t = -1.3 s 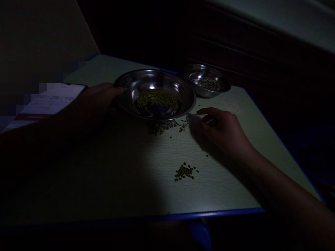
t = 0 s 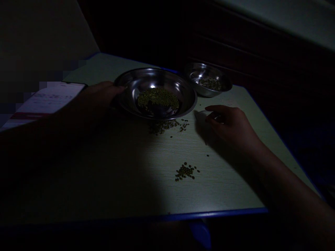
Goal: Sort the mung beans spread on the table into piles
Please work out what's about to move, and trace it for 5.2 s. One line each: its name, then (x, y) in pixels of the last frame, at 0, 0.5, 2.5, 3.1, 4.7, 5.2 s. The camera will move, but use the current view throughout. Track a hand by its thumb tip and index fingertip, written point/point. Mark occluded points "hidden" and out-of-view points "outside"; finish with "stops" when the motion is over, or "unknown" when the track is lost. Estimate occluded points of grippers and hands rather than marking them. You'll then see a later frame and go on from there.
small translucent plastic scraper: (202, 116) (198, 119) (185, 119) (194, 120) (191, 123) (188, 124)
right hand: (209, 120)/(201, 109) (207, 121)/(198, 114) (199, 122)/(184, 121) (213, 125)/(193, 121) (210, 128)/(193, 122) (205, 128)/(189, 123)

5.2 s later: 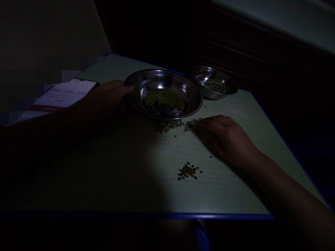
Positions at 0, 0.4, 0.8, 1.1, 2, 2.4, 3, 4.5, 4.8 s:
small translucent plastic scraper: (192, 125) (196, 126) (198, 128) (200, 130) (202, 131) (203, 130) (199, 130) (195, 129) (195, 128)
right hand: (209, 130)/(193, 124) (213, 132)/(196, 127) (220, 136)/(201, 129) (220, 139)/(202, 132) (218, 140)/(206, 135) (218, 138)/(206, 133) (218, 139)/(204, 134) (217, 138)/(201, 133) (213, 135)/(196, 130)

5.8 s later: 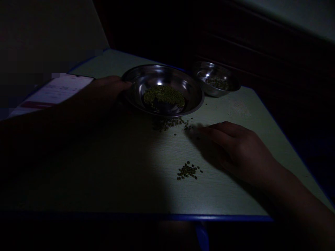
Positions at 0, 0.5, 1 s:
small translucent plastic scraper: (194, 130) (196, 146) (198, 144)
right hand: (213, 141)/(195, 134) (223, 152)/(205, 152) (212, 151)/(197, 146)

